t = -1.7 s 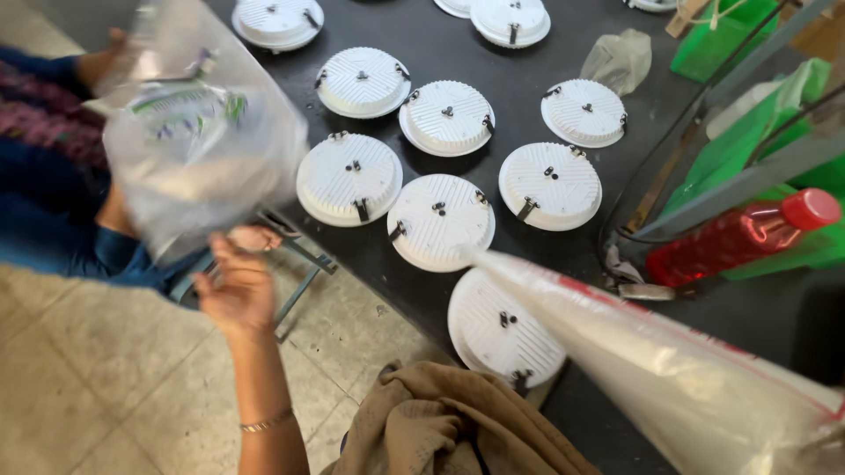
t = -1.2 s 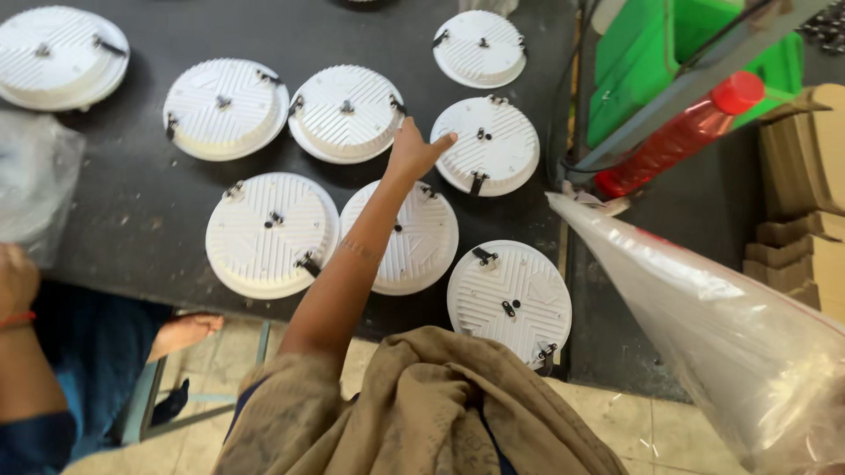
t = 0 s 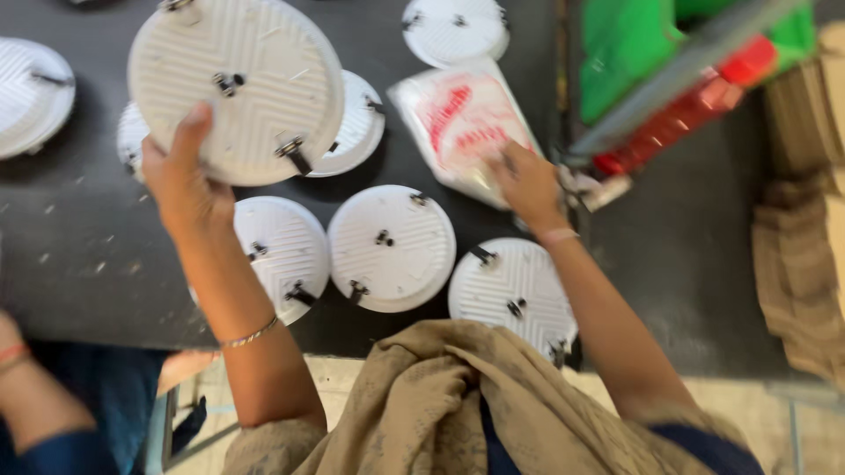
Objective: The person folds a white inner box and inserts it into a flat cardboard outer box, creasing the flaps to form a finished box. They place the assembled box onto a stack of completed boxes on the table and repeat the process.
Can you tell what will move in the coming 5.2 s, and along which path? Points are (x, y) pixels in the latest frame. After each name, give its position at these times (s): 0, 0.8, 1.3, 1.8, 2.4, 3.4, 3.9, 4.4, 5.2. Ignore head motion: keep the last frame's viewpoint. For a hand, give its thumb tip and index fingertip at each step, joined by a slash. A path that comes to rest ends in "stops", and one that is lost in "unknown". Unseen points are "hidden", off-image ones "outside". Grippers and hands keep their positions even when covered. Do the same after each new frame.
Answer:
white round ribbed light fixture: (235, 87) (607, 243) (600, 231) (672, 263) stops
left hand: (200, 107)/(178, 92) (578, 218)/(560, 201) (567, 204)/(554, 177) (748, 165)/(740, 112) outside outside outside outside outside
right hand: (489, 162)/(501, 165) (615, 381)/(611, 370) (654, 467)/(649, 452) outside outside outside outside outside outside

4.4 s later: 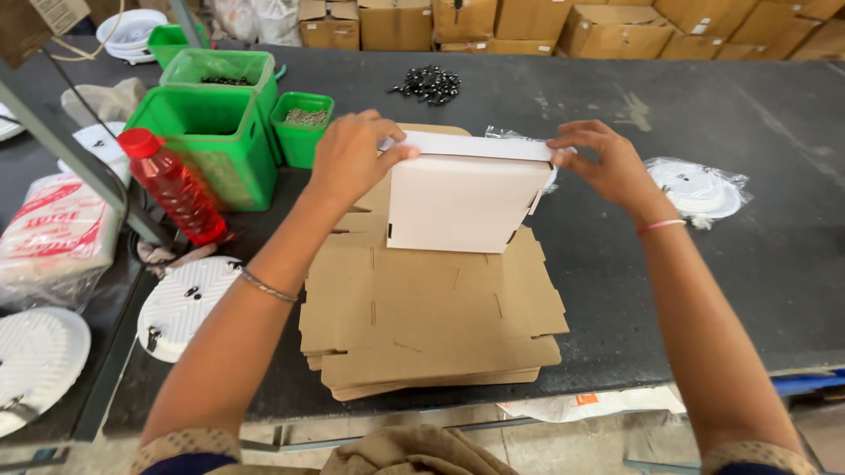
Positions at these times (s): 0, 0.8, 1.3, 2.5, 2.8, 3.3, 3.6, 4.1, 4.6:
white and brown folding cardboard box: (465, 191) (468, 187) (471, 185) (463, 201) (471, 202) (585, 235) (678, 320) (818, 303) (807, 294)
left hand: (414, 158)/(397, 143) (418, 100)/(403, 118) (421, 101)/(405, 120) (410, 182)/(405, 161) (424, 192)/(408, 150) (538, 256)/(564, 226) (698, 399)/(757, 396) (653, 358)/(656, 307) (646, 343)/(637, 294)
right hand: (552, 163)/(552, 145) (558, 126)/(560, 132) (559, 133)/(561, 136) (551, 202)/(570, 193) (541, 222)/(559, 229) (647, 361)/(624, 328) (758, 379)/(726, 362) (844, 355)/outside (743, 310)/(787, 287)

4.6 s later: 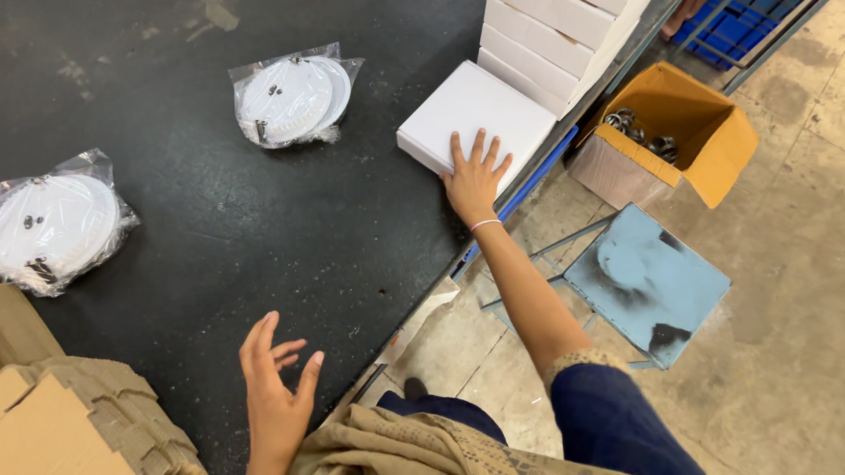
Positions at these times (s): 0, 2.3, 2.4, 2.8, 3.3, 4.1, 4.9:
white and brown folding cardboard box: (475, 124) hidden hidden hidden hidden (340, 280) hidden
white and brown folding cardboard box: (46, 429) (46, 429) (46, 429) (46, 429) (46, 429) outside outside
left hand: (318, 355)/(272, 314) outside outside outside outside outside outside

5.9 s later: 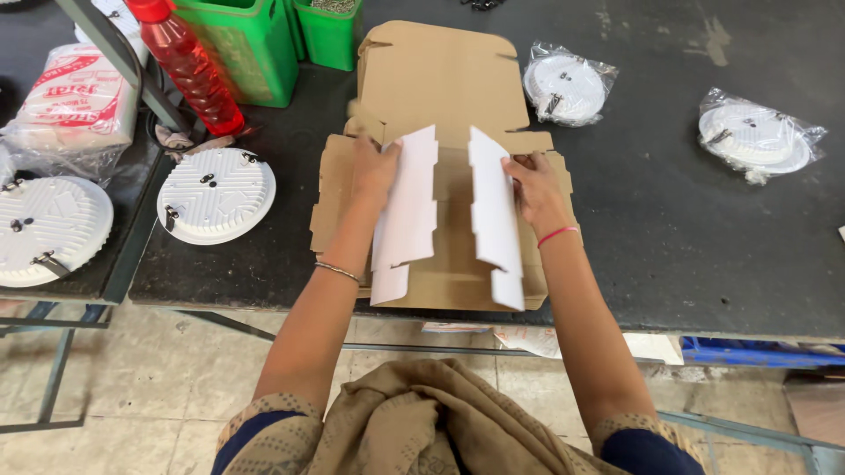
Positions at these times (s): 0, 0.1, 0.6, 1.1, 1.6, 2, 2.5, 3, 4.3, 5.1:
left hand: (398, 142)/(371, 126) (402, 149)/(385, 123) (424, 138)/(413, 143) (307, 129)/(328, 134) (424, 330)/(423, 295) (397, 275)/(403, 241) (326, 139)/(354, 144) (367, 105)/(399, 114) (381, 149)/(383, 145) (394, 169)/(372, 140)
right hand: (502, 159)/(510, 155) (494, 167)/(507, 147) (476, 148)/(480, 148) (604, 144)/(561, 155) (474, 330)/(486, 304) (454, 312)/(444, 285) (488, 263)/(483, 256) (485, 272)/(477, 263) (432, 282)/(396, 247) (387, 267)/(416, 237)

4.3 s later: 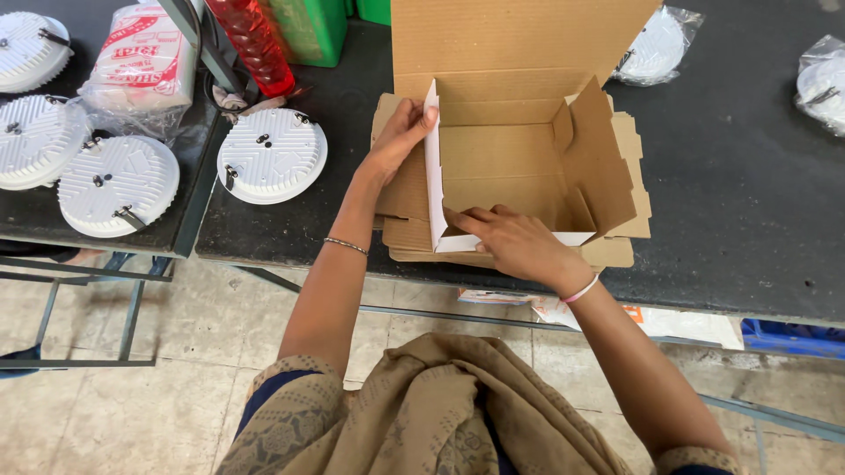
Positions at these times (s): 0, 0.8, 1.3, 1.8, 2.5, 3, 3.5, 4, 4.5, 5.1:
white and brown folding cardboard box: (508, 161) (507, 162) (545, 158) (537, 156) (476, 153) (483, 156) (477, 151) (479, 153) (477, 137) (472, 142)
left hand: (433, 109)/(433, 106) (442, 133)/(420, 101) (508, 230)/(505, 183) (485, 216)/(486, 204) (487, 214)/(482, 213) (533, 261)/(487, 242) (508, 240)/(488, 228) (510, 252)/(496, 232) (501, 213)/(487, 206) (505, 210)/(491, 200)
right hand: (482, 249)/(447, 212) (437, 232)/(467, 203) (538, 248)/(537, 224) (504, 244)/(514, 227) (588, 216)/(586, 207) (590, 226)/(568, 185) (579, 220)/(557, 196) (616, 221)/(559, 190) (585, 184)/(567, 180) (555, 207)/(535, 177)

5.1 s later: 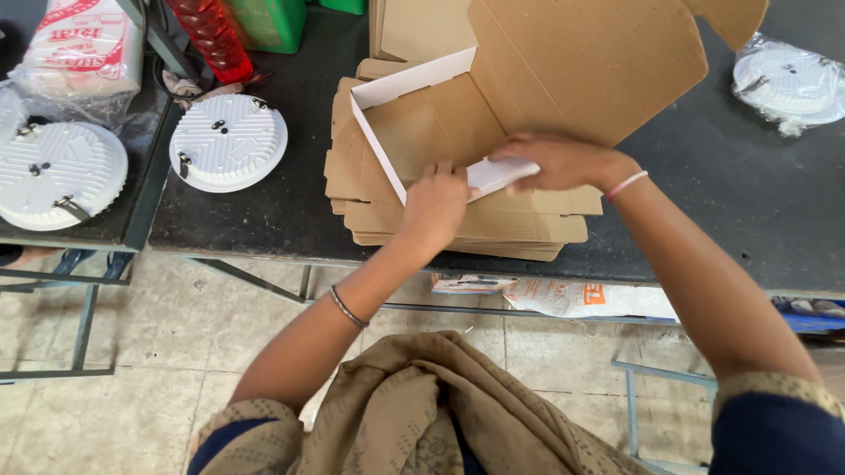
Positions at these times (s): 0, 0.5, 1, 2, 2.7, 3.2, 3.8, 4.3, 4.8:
white and brown folding cardboard box: (436, 129) (431, 137) (446, 124) (458, 135) (481, 122) (483, 129) (471, 147) (470, 152) (485, 134)
plastic-wrapped white round light: (787, 83) (787, 83) (787, 83) (796, 40) (475, 105) (485, 128) (485, 128) hidden hidden
left hand: (469, 195)/(456, 185) (466, 201)/(461, 207) (503, 215)/(508, 151) (466, 211)/(474, 196) (371, 118)/(363, 99) outside (391, 81)/(404, 79) (416, 224)/(402, 162) (418, 151)/(391, 92)
right hand: (517, 191)/(496, 162) (489, 200)/(488, 173) (566, 114)/(575, 88) (727, 44)/(739, 28) (516, 169)/(504, 153) outside (574, 119)/(554, 93) (536, 223)/(538, 149) (575, 164)/(581, 103)

